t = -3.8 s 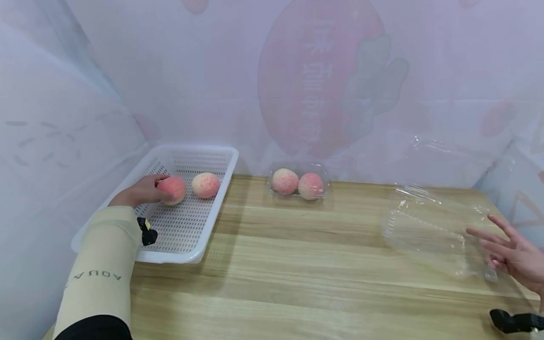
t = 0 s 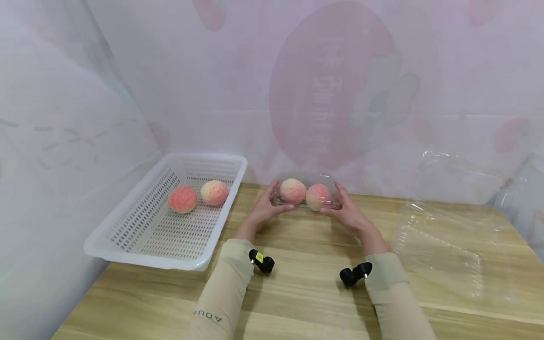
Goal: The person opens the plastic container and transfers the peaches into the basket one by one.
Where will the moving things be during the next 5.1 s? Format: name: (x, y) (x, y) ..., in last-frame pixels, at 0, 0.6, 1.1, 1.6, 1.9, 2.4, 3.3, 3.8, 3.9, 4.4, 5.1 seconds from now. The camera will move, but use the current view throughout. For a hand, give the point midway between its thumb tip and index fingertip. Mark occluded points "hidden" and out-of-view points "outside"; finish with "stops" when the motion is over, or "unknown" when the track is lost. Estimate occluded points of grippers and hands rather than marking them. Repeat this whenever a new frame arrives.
clear plastic clamshell container: (306, 193) (306, 194) (308, 195) (315, 199) (318, 204) (320, 219) (319, 236) stops
cream and pink peach: (292, 192) (293, 192) (294, 193) (301, 197) (303, 202) (304, 218) (303, 233) stops
pink peach: (319, 196) (319, 197) (321, 198) (330, 203) (333, 209) (336, 224) (336, 242) (336, 243) (336, 243) hidden hidden
left hand: (278, 192) (278, 193) (279, 193) (285, 198) (287, 204) (286, 219) (282, 236) (281, 239) (280, 239) (271, 233) (274, 236)

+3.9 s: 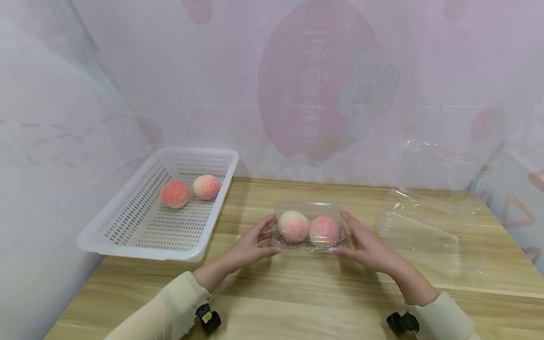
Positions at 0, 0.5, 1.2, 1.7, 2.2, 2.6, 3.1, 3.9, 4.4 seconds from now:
right hand: (329, 228) (287, 225) (279, 234) (278, 235) (278, 232) (279, 234) (304, 230) (319, 232) (321, 233)

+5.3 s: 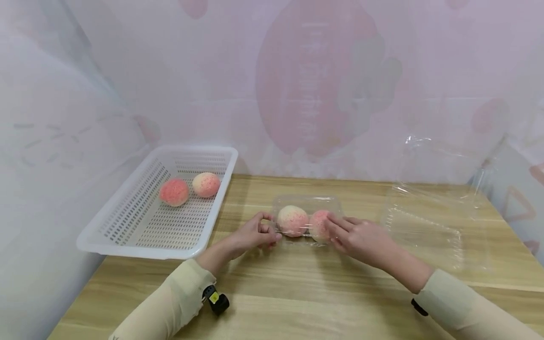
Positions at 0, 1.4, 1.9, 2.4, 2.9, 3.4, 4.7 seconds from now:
clear plastic clamshell container: (308, 220) (306, 216) (307, 209) (306, 207) (305, 205) (305, 208) (304, 211)
right hand: (319, 227) (326, 193) (328, 176) (327, 170) (324, 174) (325, 186) (327, 217)

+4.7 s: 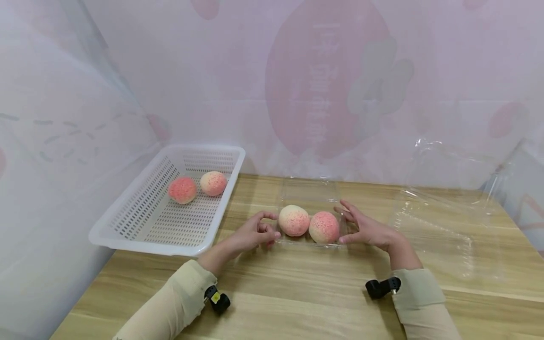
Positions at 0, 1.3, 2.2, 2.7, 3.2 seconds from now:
left hand: (271, 225) (290, 217) (291, 223) stops

